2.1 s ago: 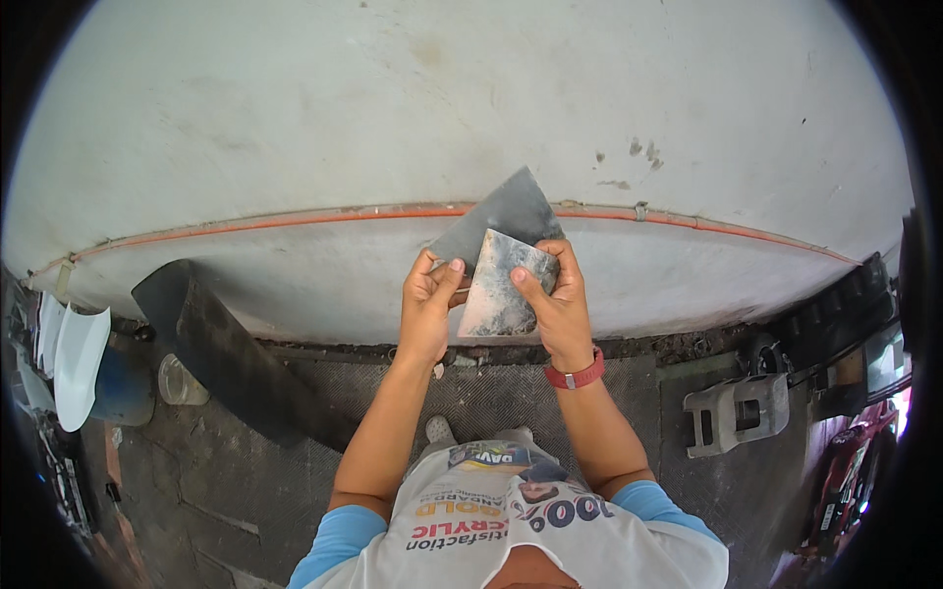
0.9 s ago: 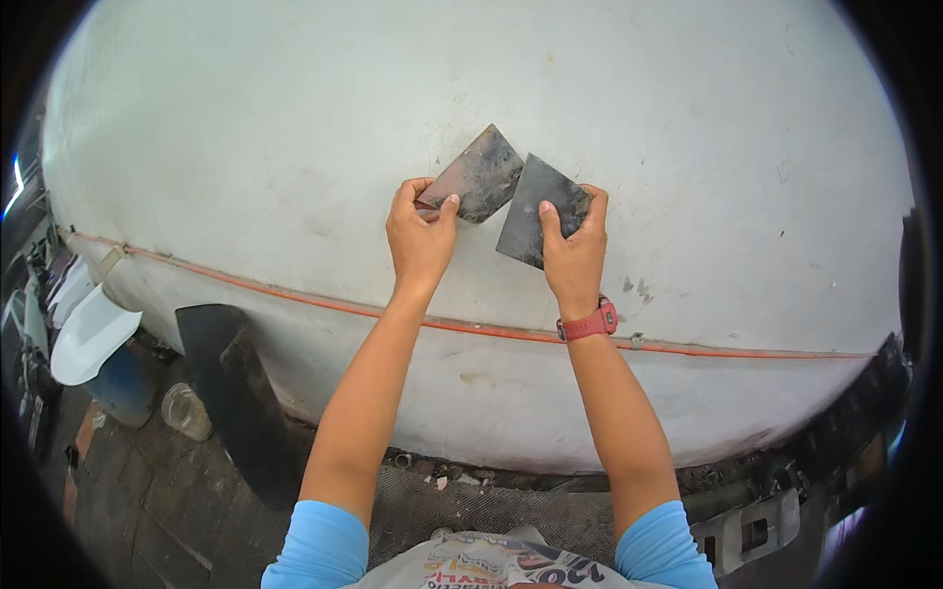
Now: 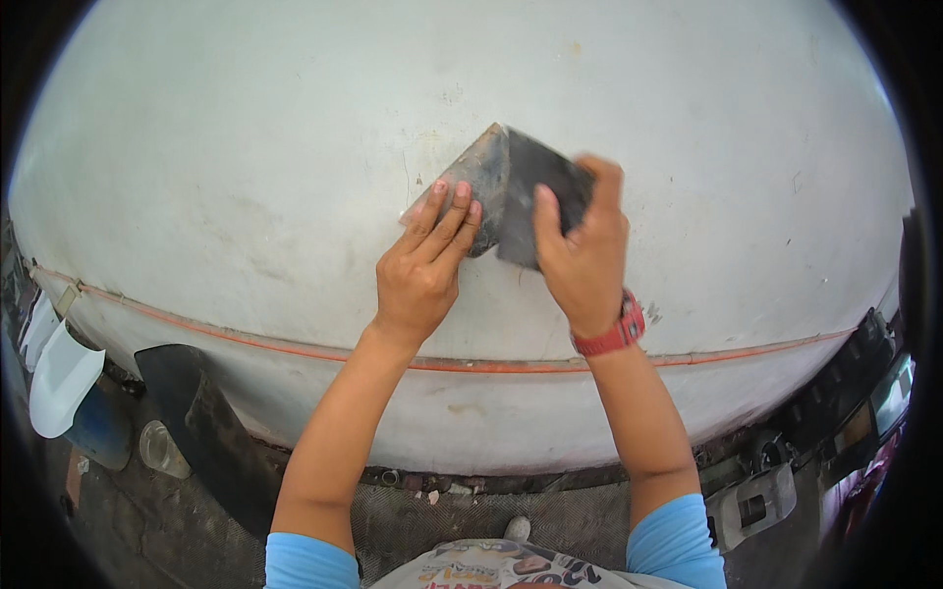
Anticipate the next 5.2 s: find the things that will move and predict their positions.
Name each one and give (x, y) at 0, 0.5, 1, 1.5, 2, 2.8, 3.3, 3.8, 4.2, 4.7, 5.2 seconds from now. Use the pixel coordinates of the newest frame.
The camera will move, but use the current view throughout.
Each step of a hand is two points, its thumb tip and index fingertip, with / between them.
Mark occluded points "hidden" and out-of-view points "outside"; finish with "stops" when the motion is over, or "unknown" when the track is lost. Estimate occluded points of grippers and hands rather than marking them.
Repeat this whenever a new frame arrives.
putty-stained metal scraper blade: (469, 191) (473, 191) (471, 195) (479, 189) (476, 189) (484, 193) (491, 206) (481, 211) (480, 210) (495, 208) (474, 212)
dark metal scraper blade: (539, 199) (547, 188) (530, 167) (561, 217) (553, 225) (588, 224) (586, 216) (523, 196) (518, 188) (577, 185) (504, 203)
left hand: (446, 230)/(476, 201) (454, 233)/(484, 205) (454, 234)/(484, 204) (452, 235)/(482, 202) (464, 237)/(483, 203) (468, 249)/(486, 201) stops
right hand: (542, 183)/(567, 156) (550, 169)/(572, 137) (541, 158)/(561, 125) (560, 202)/(585, 175) (551, 212)/(570, 185) (592, 216)/(619, 191) (590, 205)/(614, 181) (541, 189)/(549, 154) (535, 185)/(538, 153) (562, 166)/(564, 135) (522, 204)/(519, 173)

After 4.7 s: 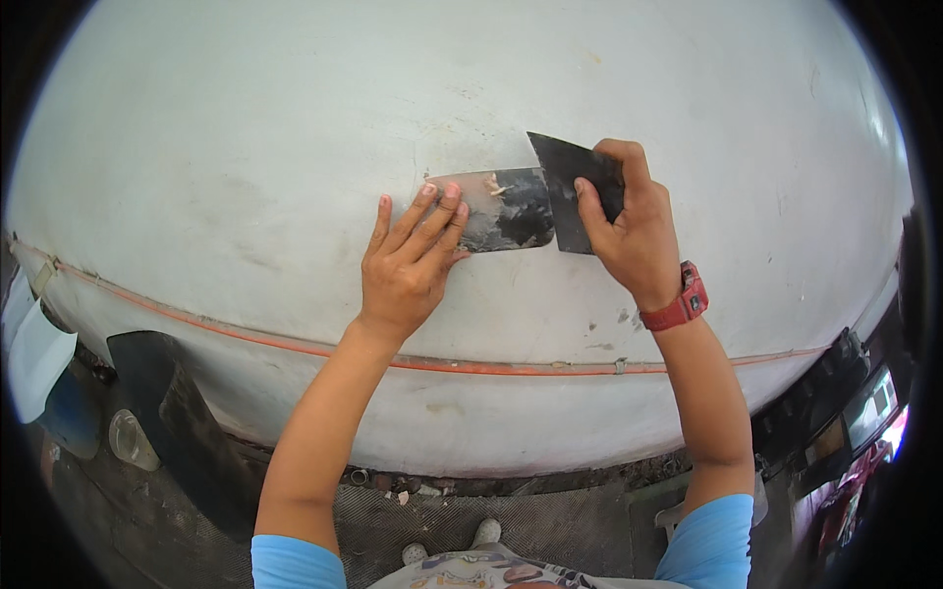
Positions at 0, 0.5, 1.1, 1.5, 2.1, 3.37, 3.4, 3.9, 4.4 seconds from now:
putty-stained metal scraper blade: (491, 209) (468, 212) (475, 208) (499, 216) (494, 217) (487, 220) (486, 218) (473, 225) (484, 215)
dark metal scraper blade: (578, 191) (504, 204) (507, 221) (606, 242) (580, 239) (513, 191) (520, 192) (461, 165) (524, 188)
right hand: (565, 172)/(569, 143) (521, 207)/(521, 176) (515, 217)/(520, 191) (611, 235)/(636, 218) (580, 233)/(601, 212) (510, 192)/(510, 158) (522, 197)/(522, 162) (476, 172)/(470, 140) (531, 193)/(540, 157)

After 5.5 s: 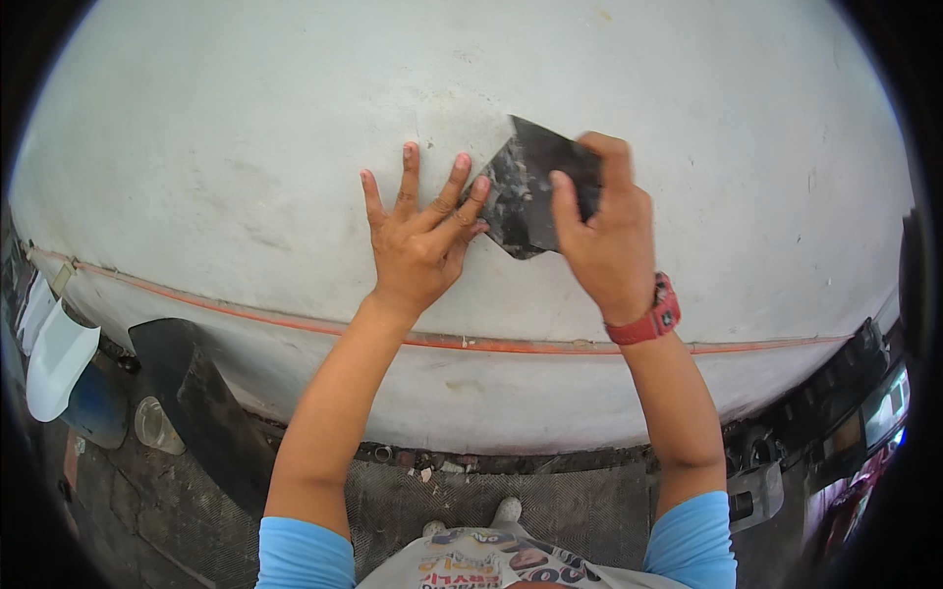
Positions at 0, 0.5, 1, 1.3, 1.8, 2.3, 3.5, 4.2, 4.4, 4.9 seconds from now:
putty-stained metal scraper blade: (516, 196) (507, 196) (507, 198) (508, 197) (527, 200) (521, 198) (516, 201) (512, 204) (506, 203) (507, 214)
dark metal scraper blade: (556, 180) (524, 206) (514, 205) (521, 216) (543, 253) (553, 239) (595, 266) (582, 226) (545, 178) (510, 188)
left hand: (479, 220)/(490, 180) (486, 220)/(438, 137) (484, 221)/(443, 128) (485, 221)/(447, 127) (482, 221)/(510, 166) (474, 222)/(511, 165) (490, 232)/(482, 163) (495, 242)/(502, 161) (498, 243)/(432, 147) (505, 247)/(423, 140)
right hand: (555, 176)/(570, 143) (532, 202)/(535, 170) (527, 196)/(524, 166) (530, 211)/(529, 179) (549, 239)/(556, 211) (550, 240)/(558, 212) (595, 261)/(617, 242) (582, 220)/(602, 196) (559, 179)/(574, 148) (520, 196)/(507, 168)

